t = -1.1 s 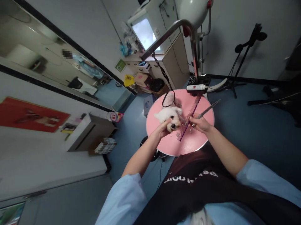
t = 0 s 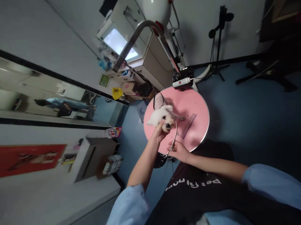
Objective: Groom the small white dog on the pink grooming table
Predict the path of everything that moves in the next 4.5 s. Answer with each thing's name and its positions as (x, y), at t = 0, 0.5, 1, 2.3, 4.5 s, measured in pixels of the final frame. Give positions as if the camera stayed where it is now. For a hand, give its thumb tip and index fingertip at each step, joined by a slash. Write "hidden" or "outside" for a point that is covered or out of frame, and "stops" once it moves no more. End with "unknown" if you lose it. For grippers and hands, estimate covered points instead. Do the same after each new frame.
curved silver scissors: (174, 141) (169, 140) (167, 138) (167, 134) (172, 117)
small white dog: (163, 116) (164, 116) hidden (164, 110) hidden
right hand: (167, 152)/(169, 144) (164, 148)/(166, 142) (162, 146)/(164, 140) (162, 143)/(164, 136) (178, 112)/(177, 120)

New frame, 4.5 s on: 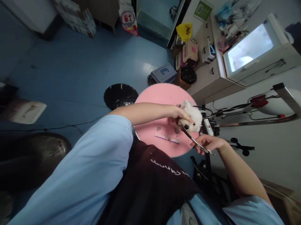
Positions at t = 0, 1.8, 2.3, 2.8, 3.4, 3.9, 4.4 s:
curved silver scissors: (194, 141) (186, 150) (197, 157) (197, 131) (193, 130) (191, 129) (184, 136)
right hand: (207, 153)/(191, 147) (190, 164)/(187, 159) (202, 166)/(201, 164) (204, 142)/(203, 140) (195, 140)/(195, 138) (190, 138)/(190, 136) (186, 146)/(187, 142)

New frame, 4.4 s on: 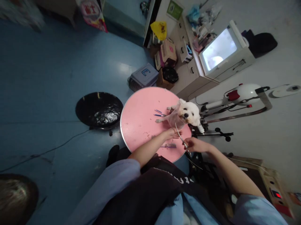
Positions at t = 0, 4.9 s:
small white dog: (184, 114) (189, 119)
left hand: (184, 130)/(182, 132) (189, 138)/(189, 141)
right hand: (187, 152)/(187, 147) (175, 141)/(177, 138)

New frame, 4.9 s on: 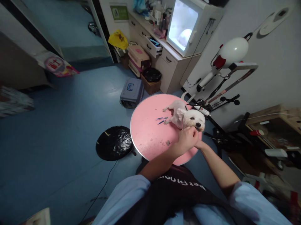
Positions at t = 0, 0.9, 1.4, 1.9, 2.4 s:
curved silver scissors: hidden (185, 133) (177, 127) stops
small white dog: (187, 117) (198, 114) (198, 113) (193, 113) (192, 113)
left hand: (195, 132)/(196, 135) (180, 112)/(177, 116) (184, 115)/(181, 119) (180, 116)/(178, 119) (180, 116)/(177, 120)
right hand: (186, 138)/(186, 134) (180, 136)/(180, 131) (176, 130)/(178, 127) (172, 129)/(175, 126) (174, 130)/(175, 125)

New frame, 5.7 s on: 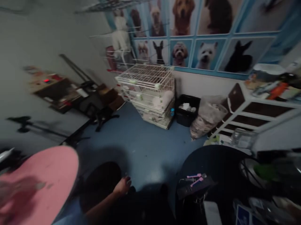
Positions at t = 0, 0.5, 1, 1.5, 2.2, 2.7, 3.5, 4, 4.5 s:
cream pack of wet wipes: hidden hidden (129, 189) (111, 197) (125, 192) (123, 198) (124, 203) (163, 195) (202, 203)
white wet wipe: hidden hidden hidden hidden hidden hidden (131, 197) (193, 224) (176, 196)
left hand: (130, 181)/(132, 182) (149, 183)/(149, 173) (124, 190)/(127, 182) (107, 195)/(109, 190) (119, 188)/(122, 185) (117, 195)/(121, 187) (121, 193)/(125, 190) (160, 182)/(161, 182) (179, 188)/(177, 189)

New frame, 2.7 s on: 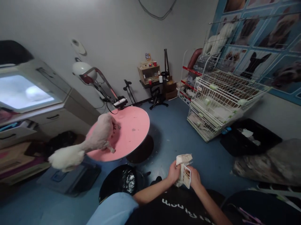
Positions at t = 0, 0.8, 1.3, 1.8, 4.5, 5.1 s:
cream pack of wet wipes: (184, 170) (184, 174) (216, 196) outside hidden hidden
white wet wipe: hidden (189, 174) outside (235, 209) hidden (184, 135)
left hand: (181, 165)/(182, 162) (182, 165)/(183, 166) (214, 183)/(212, 184) (240, 205)/(235, 204) (213, 126)/(212, 128) (182, 137)/(182, 138)
right hand: (185, 172)/(183, 172) (186, 175)/(186, 178) outside (247, 212)/(246, 210) unknown

